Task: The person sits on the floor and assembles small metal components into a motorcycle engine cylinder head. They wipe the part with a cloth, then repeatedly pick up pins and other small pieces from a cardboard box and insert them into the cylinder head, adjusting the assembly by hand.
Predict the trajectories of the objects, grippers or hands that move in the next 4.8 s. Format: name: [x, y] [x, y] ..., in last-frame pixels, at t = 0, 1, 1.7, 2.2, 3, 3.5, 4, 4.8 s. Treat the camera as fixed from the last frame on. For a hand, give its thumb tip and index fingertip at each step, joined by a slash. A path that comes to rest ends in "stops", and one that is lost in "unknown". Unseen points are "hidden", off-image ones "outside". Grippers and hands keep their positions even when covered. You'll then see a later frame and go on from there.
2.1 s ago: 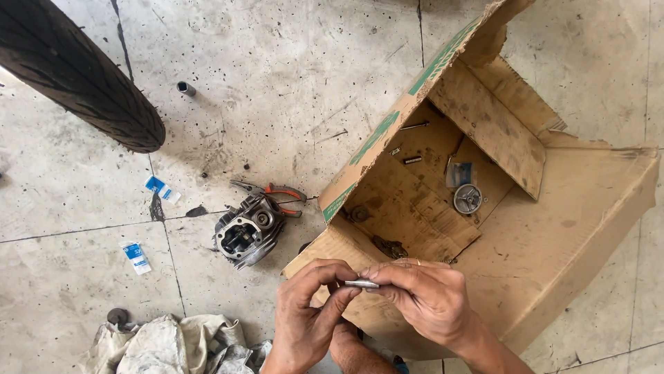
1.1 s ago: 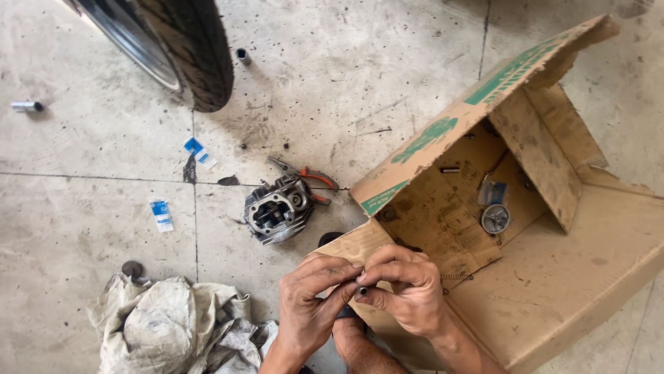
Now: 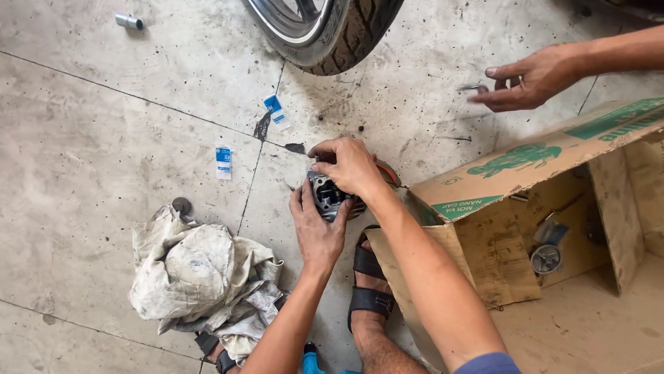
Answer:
motorcycle engine cylinder head: [332, 194] [333, 192] [322, 186] [331, 174] [367, 181] [359, 185] [358, 177] [352, 177]
dark metal rocker arm: [441, 244] [441, 244] [441, 244] [441, 244] [530, 241] [421, 236] [387, 200] [368, 220]
left hand: [349, 201]/[308, 181] [331, 199]/[318, 169] [309, 187]/[283, 175] [312, 174]/[293, 159] [351, 186]/[328, 164] [348, 193]/[324, 170] [350, 181]/[340, 152] [343, 182]/[347, 149]
right hand: [317, 167]/[314, 155] [328, 167]/[323, 150] [328, 149]/[321, 130] [538, 226]/[535, 210] [530, 259]/[539, 237] [428, 253]/[427, 228] [383, 208]/[381, 194] [377, 218]/[369, 215]

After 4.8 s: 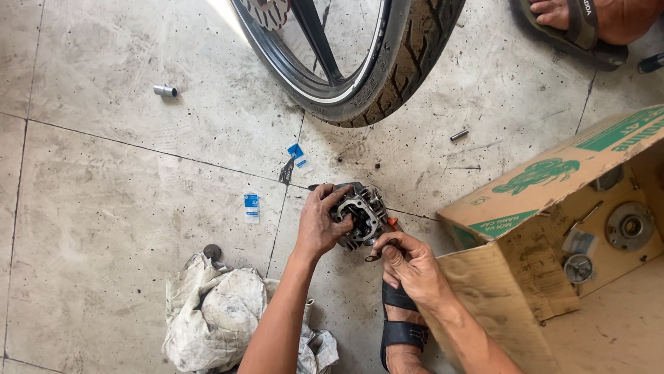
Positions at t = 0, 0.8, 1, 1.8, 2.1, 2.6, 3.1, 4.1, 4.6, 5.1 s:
motorcycle engine cylinder head: [358, 215] [359, 218] [360, 217] [353, 211] [353, 212] [352, 212] [356, 213] [320, 211] [373, 215] [369, 224]
dark metal rocker arm: [376, 255] [381, 249] [376, 243] [358, 217] [353, 217] [352, 217] hidden hidden hidden hidden
left hand: [348, 220]/[349, 189] [352, 221]/[352, 190] [352, 221]/[351, 188] [351, 221]/[342, 182] [350, 220]/[342, 182] [350, 218]/[342, 184] [349, 213]/[345, 189] [320, 207]/[314, 187] [364, 214]/[369, 189] [366, 224]/[373, 204]
right hand: [386, 252]/[378, 250] [385, 229]/[374, 252] [379, 224]/[374, 202] [365, 220]/[365, 212] [361, 219]/[358, 215] [364, 214]/[363, 211] [384, 202]/[383, 208] [411, 193]/[395, 189] [394, 217]/[388, 222] [411, 227]/[411, 207]

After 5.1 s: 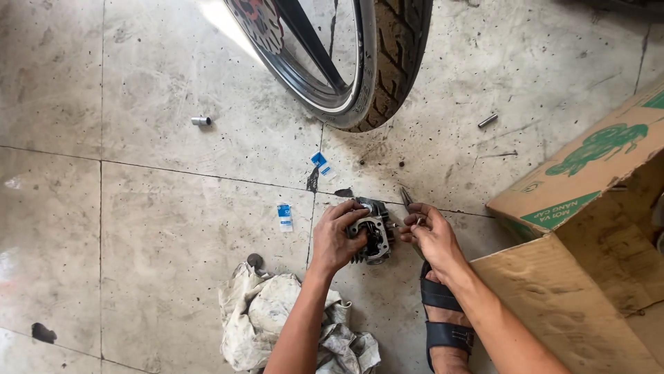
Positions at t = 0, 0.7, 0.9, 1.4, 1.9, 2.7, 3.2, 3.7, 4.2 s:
motorcycle engine cylinder head: [367, 231] [372, 229] [371, 230] [371, 228] [369, 229] [354, 233] stops
short steel rocker shaft pin: [419, 221] [398, 219] [395, 219] [391, 216] [386, 217] hidden hidden hidden hidden
left hand: [365, 232]/[368, 211] [367, 233]/[364, 207] [367, 234]/[363, 207] [367, 233]/[362, 207] [366, 234]/[362, 208] [354, 236]/[347, 207] stops
right hand: [413, 228]/[412, 207] [395, 220]/[398, 211] [393, 221]/[396, 211] [394, 220]/[394, 215] [394, 221]/[391, 217] [365, 240]/[370, 237] [362, 239]/[365, 236] stops

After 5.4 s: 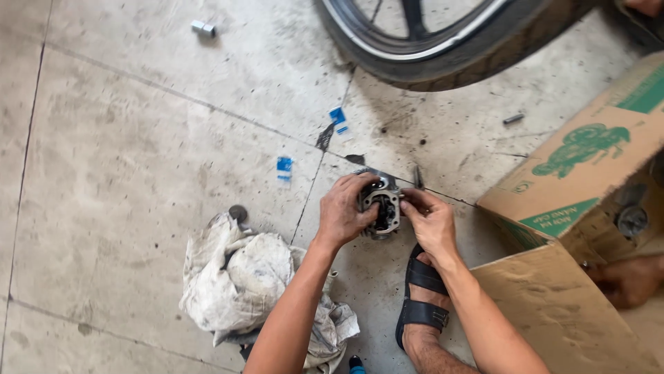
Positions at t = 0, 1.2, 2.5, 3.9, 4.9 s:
motorcycle engine cylinder head: [379, 206] [384, 197] [337, 204] [362, 205] [295, 209]
left hand: [375, 206]/[377, 177] [385, 199]/[384, 176] [339, 210]/[335, 181] [357, 213]/[360, 180] [300, 220]/[289, 209]
right hand: [402, 204]/[404, 190] [414, 186]/[409, 192] [371, 193]/[375, 197] [378, 221]/[381, 208] [602, 205]/[603, 206]

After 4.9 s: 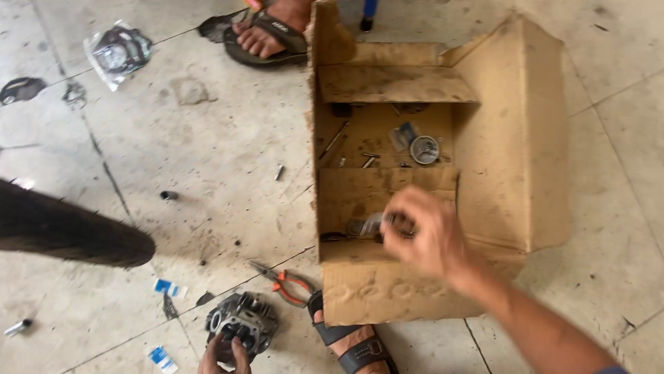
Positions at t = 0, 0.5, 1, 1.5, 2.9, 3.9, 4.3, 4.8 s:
motorcycle engine cylinder head: [242, 326] [247, 325] [251, 323] [264, 317] [258, 292] [270, 297] [274, 292] [275, 290]
dark metal rocker arm: [396, 222] [427, 232] stops
dark metal rocker arm: hidden hidden hidden hidden [331, 331] [284, 301] [284, 297] [290, 294]
right hand: [384, 220]/[388, 219] [417, 215]/[421, 197] [372, 230]/[370, 228] [390, 224]/[385, 219] [466, 248]/[466, 232] [302, 297]/[298, 293] [304, 297]/[299, 294] [305, 306]/[304, 301]

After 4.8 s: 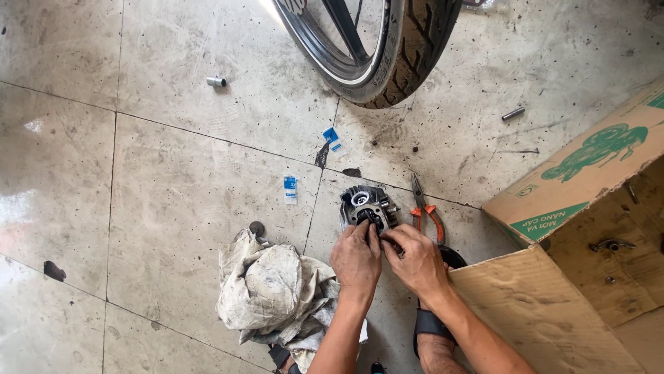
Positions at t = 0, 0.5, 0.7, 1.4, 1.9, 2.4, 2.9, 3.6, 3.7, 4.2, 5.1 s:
motorcycle engine cylinder head: [367, 213] [364, 213] [360, 214] [360, 212] [362, 211] [365, 216] [364, 216] [366, 219] [365, 219] [359, 228] [338, 229]
short steel rocker shaft pin: [391, 224] [390, 214] [385, 209] [379, 205] [379, 204] [381, 205] [380, 205] [382, 208] [381, 208] hidden hidden
left hand: [373, 227]/[370, 224] [361, 218]/[355, 209] [371, 226]/[361, 217] [371, 227]/[365, 213] [372, 226]/[370, 218] [359, 224]/[352, 199] [359, 223]/[353, 199] [359, 223]/[356, 200] [359, 224]/[355, 201] [356, 233]/[343, 213] [348, 236]/[329, 221]
right hand: [386, 240]/[384, 235] [392, 219]/[391, 210] [390, 209]/[384, 201] [385, 204]/[381, 200] [384, 202]/[381, 199] [386, 202]/[383, 201] [386, 205]/[382, 203] [388, 208]/[383, 204] [388, 207]/[384, 205] [376, 227]/[381, 218] [361, 236]/[363, 234]

